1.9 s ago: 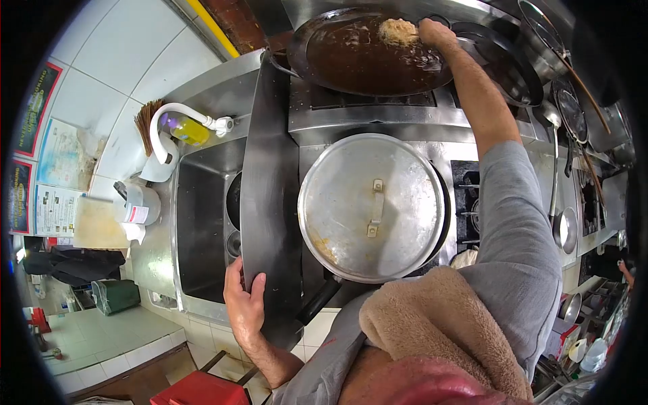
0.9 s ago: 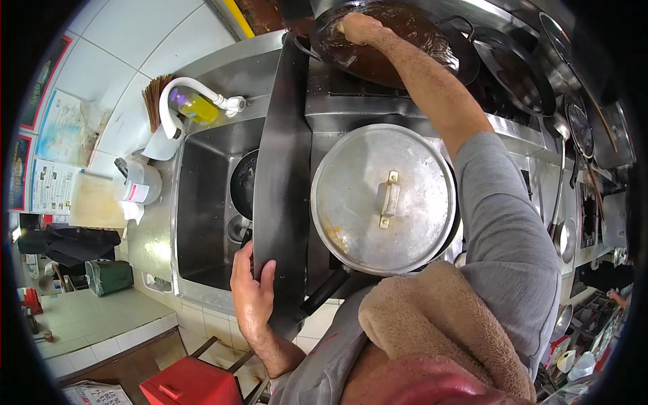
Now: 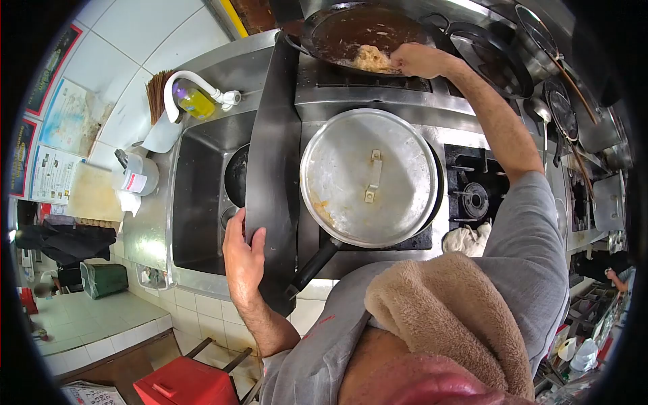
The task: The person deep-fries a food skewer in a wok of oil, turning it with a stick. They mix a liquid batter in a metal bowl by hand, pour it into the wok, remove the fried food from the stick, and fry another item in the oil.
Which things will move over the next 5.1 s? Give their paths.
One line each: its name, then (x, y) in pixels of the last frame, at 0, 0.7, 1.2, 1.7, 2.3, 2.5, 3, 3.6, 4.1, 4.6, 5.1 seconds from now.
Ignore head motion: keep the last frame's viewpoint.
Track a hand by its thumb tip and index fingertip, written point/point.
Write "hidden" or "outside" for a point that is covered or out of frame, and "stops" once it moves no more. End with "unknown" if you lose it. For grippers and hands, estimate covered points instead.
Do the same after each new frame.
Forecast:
wooden skewer with battered food: (374, 59) (415, 57) (405, 45) (420, 46) (391, 36) (376, 34) (346, 45) (350, 49) (365, 38) (376, 19) (408, 32)
right hand: (406, 69)/(403, 66) (458, 47)/(459, 47) (453, 41)/(454, 44) (455, 52)/(452, 50) (405, 49)/(405, 47) (388, 51)/(388, 48) (368, 54)/(366, 52) (390, 39)/(387, 36) (391, 31)/(387, 29) (404, 26)/(401, 23) (436, 38)/(434, 36)

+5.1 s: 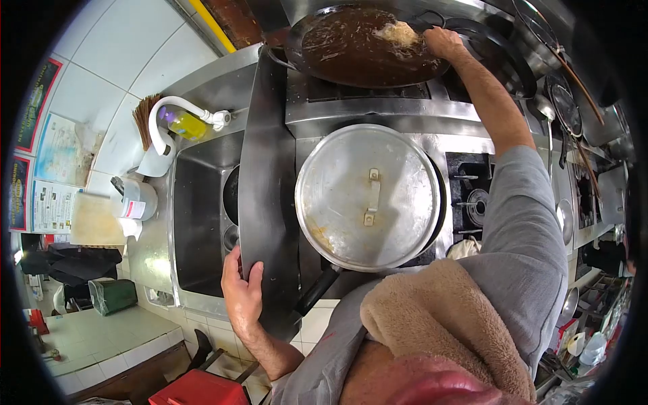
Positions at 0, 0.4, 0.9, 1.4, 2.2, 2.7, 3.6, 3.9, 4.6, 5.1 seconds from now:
wooden skewer with battered food: (401, 34) (412, 51) (384, 69) (369, 62) (356, 19) (328, 28) (335, 69) (350, 73) (414, 65) (421, 48)
right hand: (431, 39)/(429, 37) (449, 58)/(442, 52) (420, 78)/(416, 74) (411, 56)/(405, 50) (375, 26)/(374, 19) (342, 31)/(344, 28) (367, 95)/(358, 89) (394, 74)/(385, 73) (462, 69)/(458, 69) (466, 52)/(465, 50)

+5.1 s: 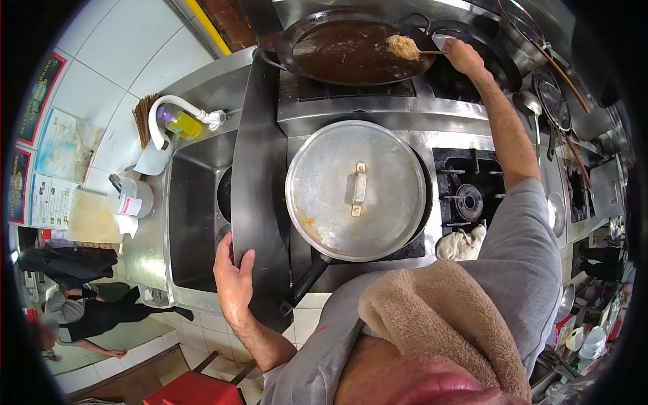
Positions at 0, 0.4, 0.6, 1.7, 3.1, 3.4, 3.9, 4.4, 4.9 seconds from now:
wooden skewer with battered food: (405, 48) (403, 45) (398, 37) (383, 19) (333, 28) (313, 27) (303, 41) (297, 54) (308, 64)
right hand: (448, 50)/(447, 49) (444, 45)/(445, 45) (435, 36)/(439, 35) (404, 25)/(406, 24) (347, 20)/(352, 20) (315, 27)/(321, 26) (316, 36)/(320, 35) (310, 54)/(318, 54) (341, 58)/(347, 63)

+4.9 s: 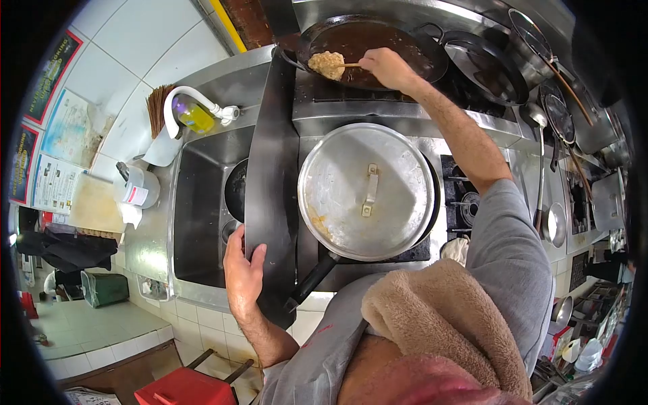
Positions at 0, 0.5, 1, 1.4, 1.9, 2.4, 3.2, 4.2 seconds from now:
wooden skewer with battered food: (329, 65) (355, 39) (358, 59) (360, 73) (365, 73) (403, 72) (420, 72) (350, 69)
right hand: (361, 62)/(365, 67) (385, 36)/(387, 41) (384, 65)/(384, 65) (400, 82)/(397, 82) (418, 68)/(419, 79) (452, 76)/(453, 84) (470, 93)/(470, 100) (406, 68)/(405, 78)

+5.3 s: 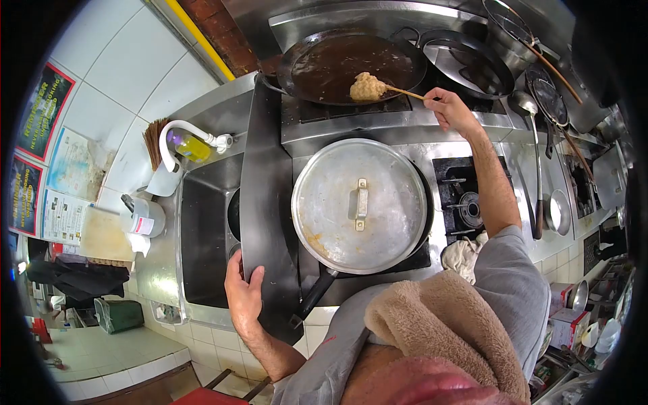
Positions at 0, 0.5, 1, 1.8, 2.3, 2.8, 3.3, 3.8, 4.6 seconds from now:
wooden skewer with battered food: (371, 87) (400, 75) (409, 64) (312, 76) (302, 82) (301, 76) (304, 53) (292, 70) (353, 74)
left hand: (259, 268)/(244, 251) (259, 268)/(244, 251) (259, 269)/(244, 250) (258, 271)/(244, 251) (258, 272)/(243, 252) (258, 272)/(245, 252) (259, 269)/(243, 251) (259, 270)/(242, 252) (263, 286)/(242, 267)
right hand: (426, 102)/(428, 106) (446, 83)/(449, 85) (451, 71)/(455, 75) (342, 73)/(350, 77) (331, 78)/(334, 82) (347, 61)/(349, 68) (324, 47)/(326, 51) (312, 62)/(313, 69) (381, 65)/(382, 69)

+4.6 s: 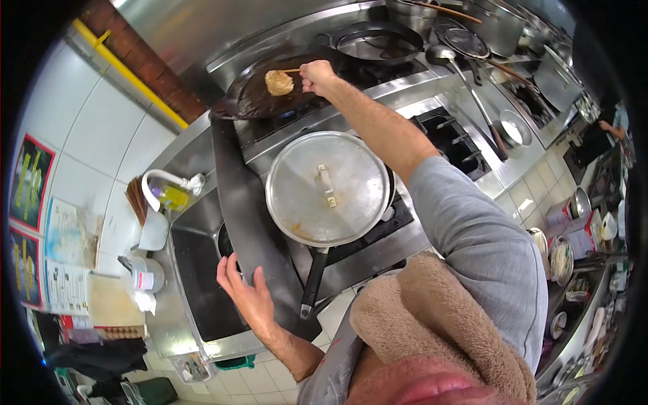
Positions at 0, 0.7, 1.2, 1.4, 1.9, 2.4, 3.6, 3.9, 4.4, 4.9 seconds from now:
wooden skewer with battered food: (280, 81) (319, 66) (320, 61) (322, 62) (322, 62) (354, 29) (482, 44) (481, 46) stops
left hand: (258, 271)/(234, 255) (274, 328)/(255, 339) (379, 332)/(380, 335) (385, 320)/(383, 323) (351, 311)/(347, 314) (372, 312)/(369, 314) (429, 270)/(433, 276) stops
right hand: (299, 67)/(301, 69) (338, 52)/(340, 56) (348, 48)/(350, 52) (351, 49)/(350, 54) (353, 52)/(351, 53) (392, 31)/(392, 32) (496, 49)/(494, 52) (494, 61)/(492, 60) (492, 61)/(490, 58) (488, 65)/(485, 65)

